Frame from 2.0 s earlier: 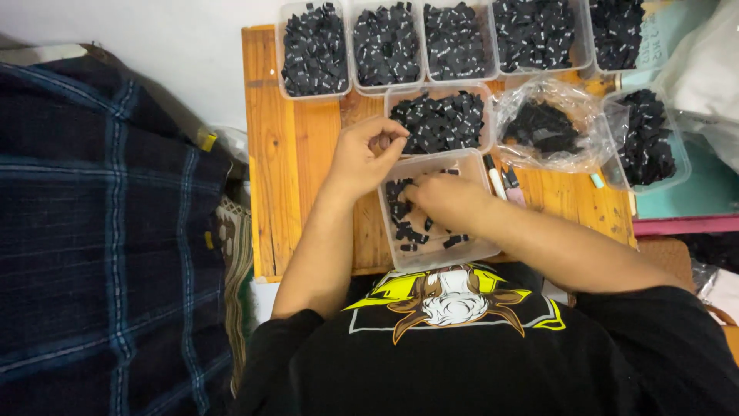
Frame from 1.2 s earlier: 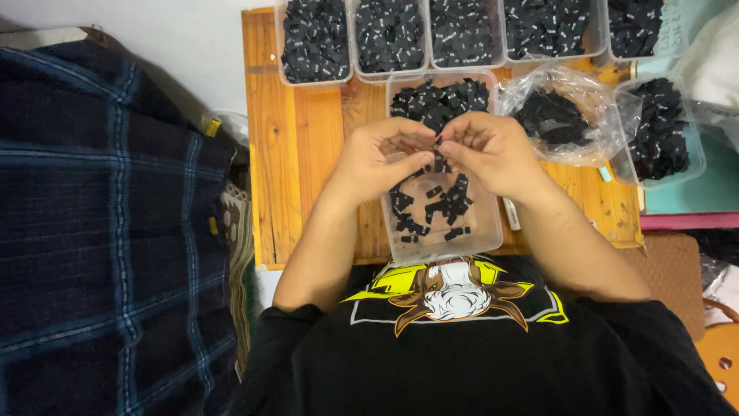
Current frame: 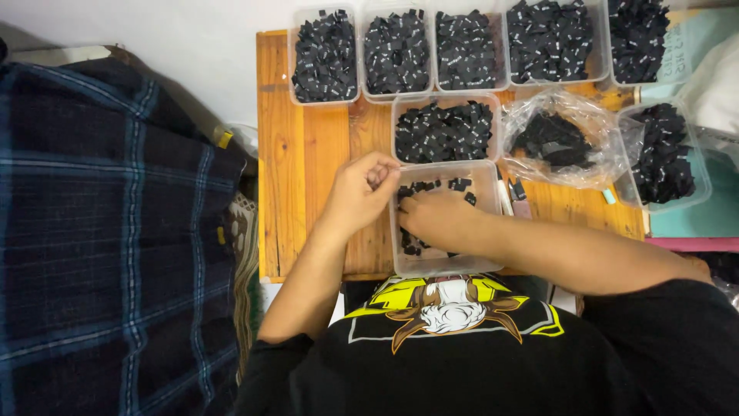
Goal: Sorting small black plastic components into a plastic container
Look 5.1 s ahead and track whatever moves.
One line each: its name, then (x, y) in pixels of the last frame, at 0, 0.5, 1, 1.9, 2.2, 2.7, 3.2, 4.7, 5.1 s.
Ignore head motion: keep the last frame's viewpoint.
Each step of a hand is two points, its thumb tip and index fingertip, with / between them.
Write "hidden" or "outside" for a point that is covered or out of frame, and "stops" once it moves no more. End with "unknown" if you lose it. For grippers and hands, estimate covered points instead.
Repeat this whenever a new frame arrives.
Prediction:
small black piece: hidden (436, 162) (468, 148) hidden hidden hidden hidden hidden hidden
left hand: (398, 176)/(400, 169) (415, 181)/(418, 172) (423, 219)/(422, 224) (463, 172)/(453, 165) (457, 168)/(447, 161) (429, 143)/(431, 139) (440, 153)/(442, 152) (419, 165)/(411, 159) (411, 168)/(413, 162)
right hand: (414, 220)/(413, 218) (440, 167)/(437, 166) (474, 153)/(468, 140) (464, 170)/(466, 151) (461, 159)/(461, 153) (438, 195)/(435, 180) (440, 218)/(436, 203) (483, 127)/(491, 119) (484, 131)/(490, 122)

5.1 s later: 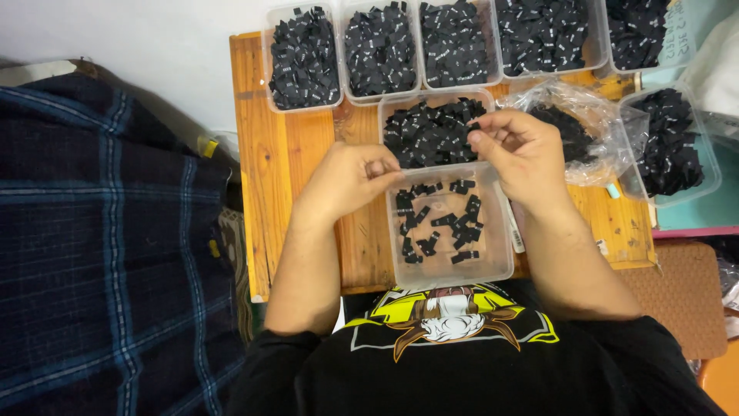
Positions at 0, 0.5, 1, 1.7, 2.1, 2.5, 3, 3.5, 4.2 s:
small black piece: (473, 127) (503, 109) (488, 119) hidden hidden hidden hidden hidden hidden
small black piece: hidden hidden hidden hidden (441, 199) (439, 177) (455, 148) hidden hidden
left hand: (398, 178)/(400, 172) (392, 138)/(392, 134) (389, 131)/(389, 121) (410, 159)/(412, 161) (423, 183)/(421, 178) (438, 192)/(435, 184) (429, 174)/(430, 171) (422, 160)/(424, 160) (422, 156)/(423, 158)
right hand: (472, 135)/(478, 125) (500, 114)/(507, 107) (488, 127)/(494, 118) (453, 243)/(431, 234) (449, 203)/(444, 190) (441, 184)/(446, 160) (451, 157)/(455, 145) (430, 186)/(429, 180) (410, 206)/(415, 200)

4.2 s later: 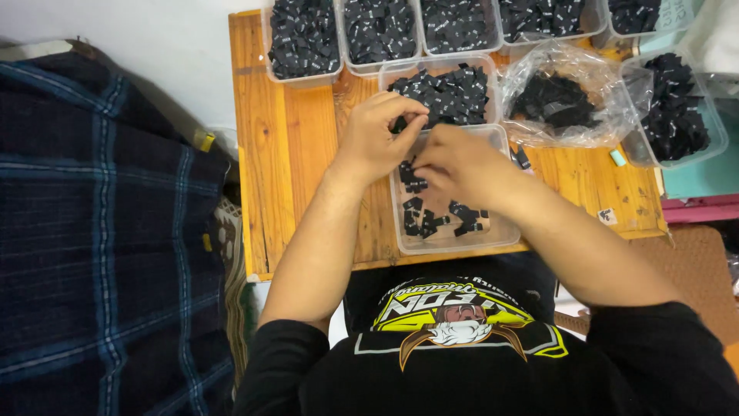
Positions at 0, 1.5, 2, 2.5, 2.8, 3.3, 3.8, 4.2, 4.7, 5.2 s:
small black piece: hidden hidden hidden (422, 171) (427, 168) (432, 121) (450, 100) hidden hidden hidden
left hand: (426, 114)/(427, 115) (416, 114)/(419, 107) (411, 106)/(414, 104) (411, 108)/(412, 107) (412, 110)/(413, 108) (422, 120)/(425, 115) (410, 109)/(414, 110) (419, 115)/(421, 113) stops
right hand: (414, 175)/(418, 170) (446, 105)/(446, 90) (428, 182)/(424, 179) (426, 175)/(427, 168) (436, 170)/(435, 161) (440, 134)/(446, 123) (445, 109)/(452, 92) (440, 168)/(437, 165) stops

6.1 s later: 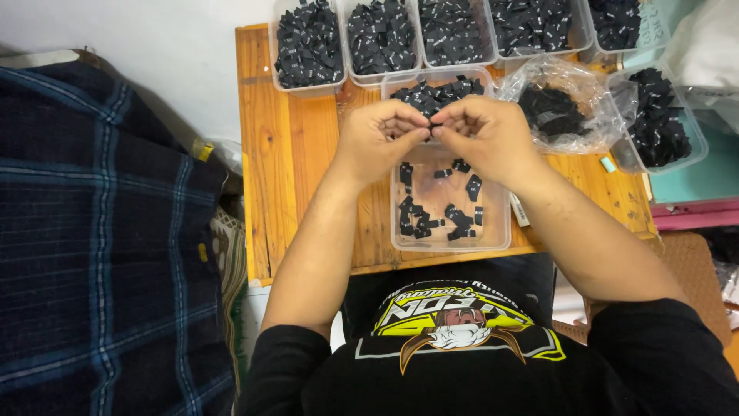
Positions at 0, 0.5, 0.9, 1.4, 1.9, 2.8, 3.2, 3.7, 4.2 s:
small black piece: (433, 125) (445, 114) (457, 96) hidden hidden hidden hidden hidden hidden
left hand: (429, 130)/(429, 116) (421, 121)/(420, 108) (417, 121)/(418, 114) (418, 122)/(418, 113) (415, 117)/(415, 107) (423, 130)/(423, 110) (424, 124)/(422, 104) (418, 129)/(418, 116) (417, 130)/(419, 119)
right hand: (438, 133)/(435, 119) (449, 121)/(448, 107) (460, 99)/(456, 94) (448, 116)/(444, 107) (440, 179)/(448, 168) (442, 140)/(447, 109) (439, 128)/(440, 118) (455, 170)/(460, 165) (460, 174)/(458, 175)

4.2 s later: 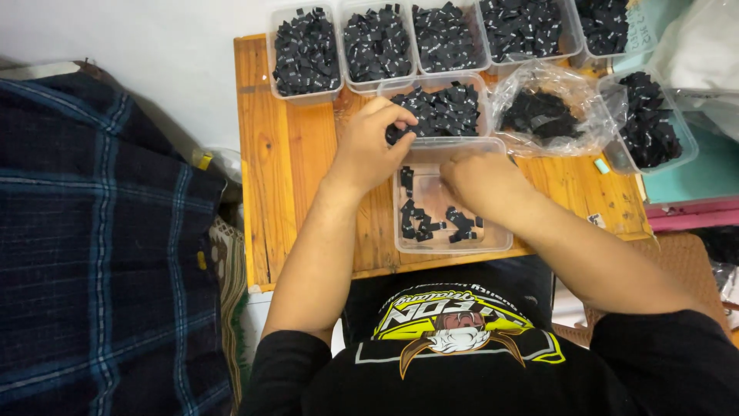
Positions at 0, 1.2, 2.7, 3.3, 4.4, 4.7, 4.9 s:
small black piece: hidden (435, 169) (434, 109) hidden hidden hidden hidden
left hand: (413, 136)/(414, 125) (412, 146)/(419, 138) (414, 126)/(416, 117) (408, 135)/(408, 125) (434, 162)/(430, 143) (431, 151)/(427, 141) (432, 156)/(425, 143)
right hand: (456, 179)/(454, 180) (446, 168)/(443, 171) (436, 113)/(438, 112) (451, 225)/(436, 205) (445, 165)/(441, 126) (443, 161)/(436, 132) (429, 176)/(433, 153)

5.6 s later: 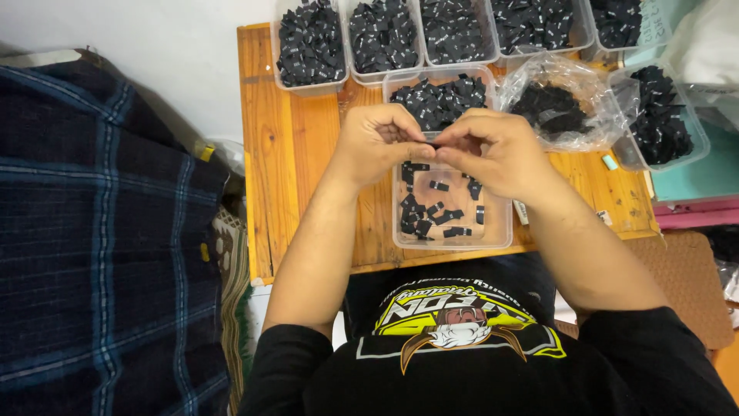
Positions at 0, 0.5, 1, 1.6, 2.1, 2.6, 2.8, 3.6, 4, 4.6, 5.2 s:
small black piece: (433, 144) (458, 98) hidden hidden hidden hidden hidden hidden hidden hidden hidden
left hand: (436, 154)/(424, 140) (416, 113)/(409, 111) (416, 115)/(413, 113) (415, 116)/(415, 116) (437, 141)/(440, 131) (439, 135)/(441, 124) (439, 132)/(439, 123) (420, 117)/(421, 112) (429, 123)/(431, 118) (440, 145)/(437, 122) (436, 132)/(432, 111)
right hand: (438, 154)/(439, 144) (458, 103)/(461, 102) (444, 215)/(439, 188) (448, 199)/(446, 195) (451, 147)/(450, 117) (446, 145)/(447, 107) (446, 137)/(447, 107) (424, 186)/(417, 171) (429, 221)/(426, 217) (444, 143)/(436, 138) (445, 131)/(446, 124)

